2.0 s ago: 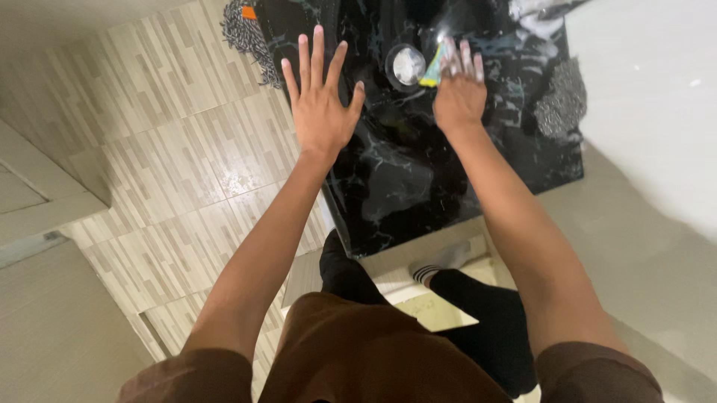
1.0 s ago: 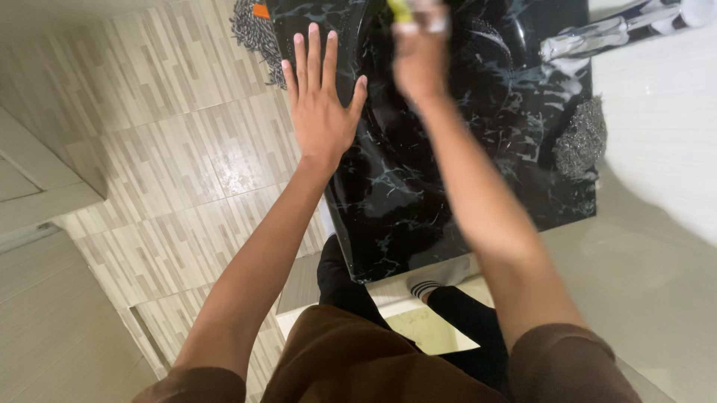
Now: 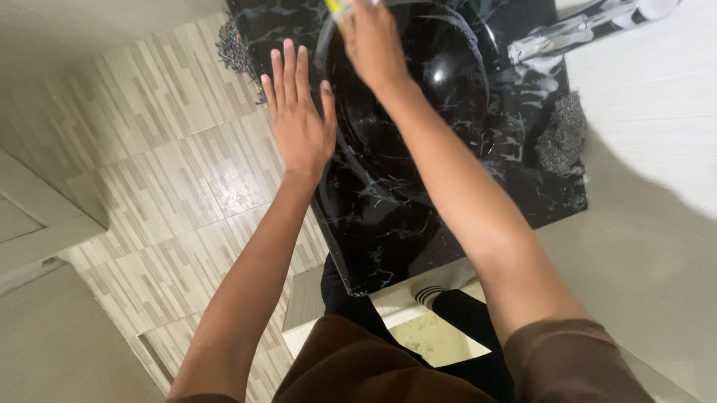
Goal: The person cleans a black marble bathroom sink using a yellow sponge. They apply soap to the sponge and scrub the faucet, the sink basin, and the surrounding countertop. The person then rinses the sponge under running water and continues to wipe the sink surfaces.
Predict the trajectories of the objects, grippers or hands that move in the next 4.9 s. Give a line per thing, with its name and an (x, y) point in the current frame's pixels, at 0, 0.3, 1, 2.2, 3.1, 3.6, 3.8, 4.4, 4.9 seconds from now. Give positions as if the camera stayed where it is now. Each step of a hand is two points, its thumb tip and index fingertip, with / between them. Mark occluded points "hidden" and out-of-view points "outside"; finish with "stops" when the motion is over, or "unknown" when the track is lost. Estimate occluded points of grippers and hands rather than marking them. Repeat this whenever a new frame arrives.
yellow sponge: (339, 7) (451, 4) (371, 29) (470, 194) (402, 183) (415, 179) (432, 189) (438, 184) (482, 116)
left hand: (323, 78)/(301, 42) (325, 80)/(299, 44) (326, 74)/(304, 42) (362, 150)/(352, 130) (378, 174)/(371, 150) (385, 172)/(375, 153) (385, 172)/(376, 155) (386, 171)/(376, 155) (393, 173)/(380, 164)
right hand: (351, 15)/(352, 7) (451, 24)/(459, 6) (382, 31)/(384, 12) (463, 209)/(463, 198) (402, 205)/(403, 187) (412, 181)/(423, 171) (427, 193)/(435, 181) (424, 167)/(432, 179) (488, 92)/(465, 114)

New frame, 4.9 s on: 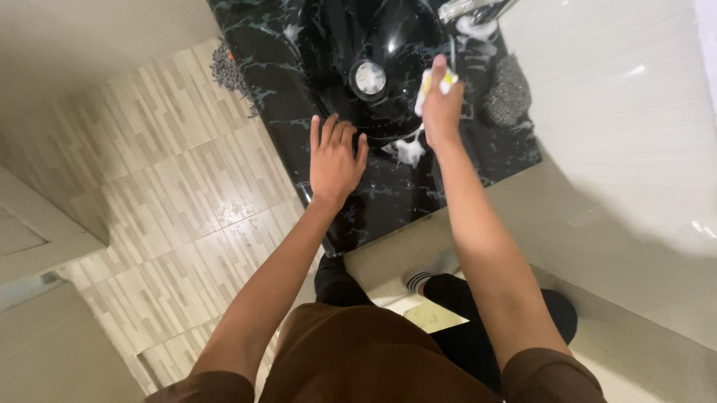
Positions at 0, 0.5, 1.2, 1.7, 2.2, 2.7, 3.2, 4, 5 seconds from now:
yellow sponge: (438, 83) (483, 8) (434, 18) (436, 16) hidden hidden hidden (420, 35) (412, 33)
left hand: (363, 136)/(352, 131) (366, 133)/(354, 133) (368, 130)/(357, 133) (367, 127)/(356, 132) (370, 119)/(357, 127) stops
right hand: (439, 59)/(424, 84) outside (417, 8)/(417, 15) outside/(418, 23) outside/(428, 37) outside/(427, 32) outside/(428, 34) outside/(411, 10) (432, 8)/outside

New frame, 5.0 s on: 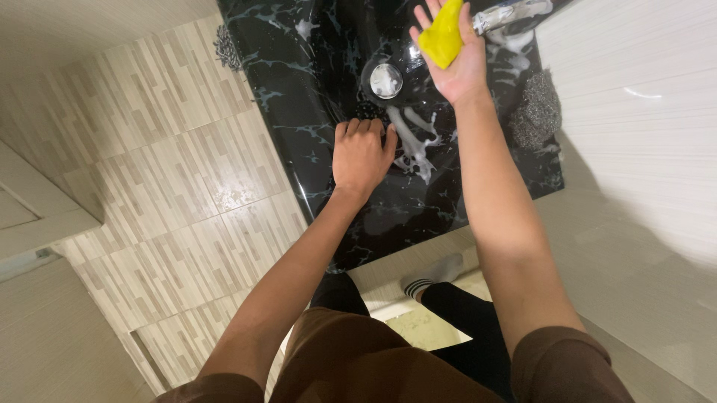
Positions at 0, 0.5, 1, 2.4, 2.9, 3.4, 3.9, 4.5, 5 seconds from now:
yellow sponge: (443, 35) (457, 17) (462, 11) (459, 59) (468, 51) (462, 42) (450, 23) stops
right hand: (468, 9)/outside outside outside (488, 10)/(477, 27) (496, 14)/(498, 7) outside/(476, 11) (436, 11)/(441, 20) (438, 9)/(448, 16) (436, 9)/(447, 15)

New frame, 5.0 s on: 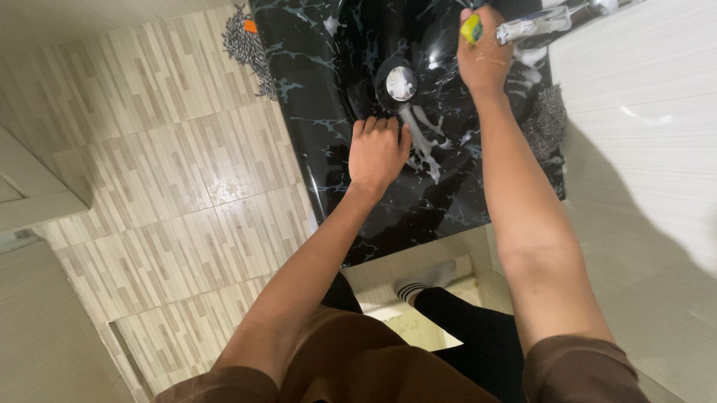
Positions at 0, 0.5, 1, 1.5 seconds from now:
yellow sponge: (472, 29) (458, 36) (468, 40) (475, 41)
left hand: (406, 125)/(392, 135) (405, 125)/(392, 134) (406, 125)/(392, 135) (430, 94)/(427, 93)
right hand: (461, 16)/(471, 24) (443, 29)/(449, 34) (476, 5)/(455, 20) (500, 4)/(473, 12)

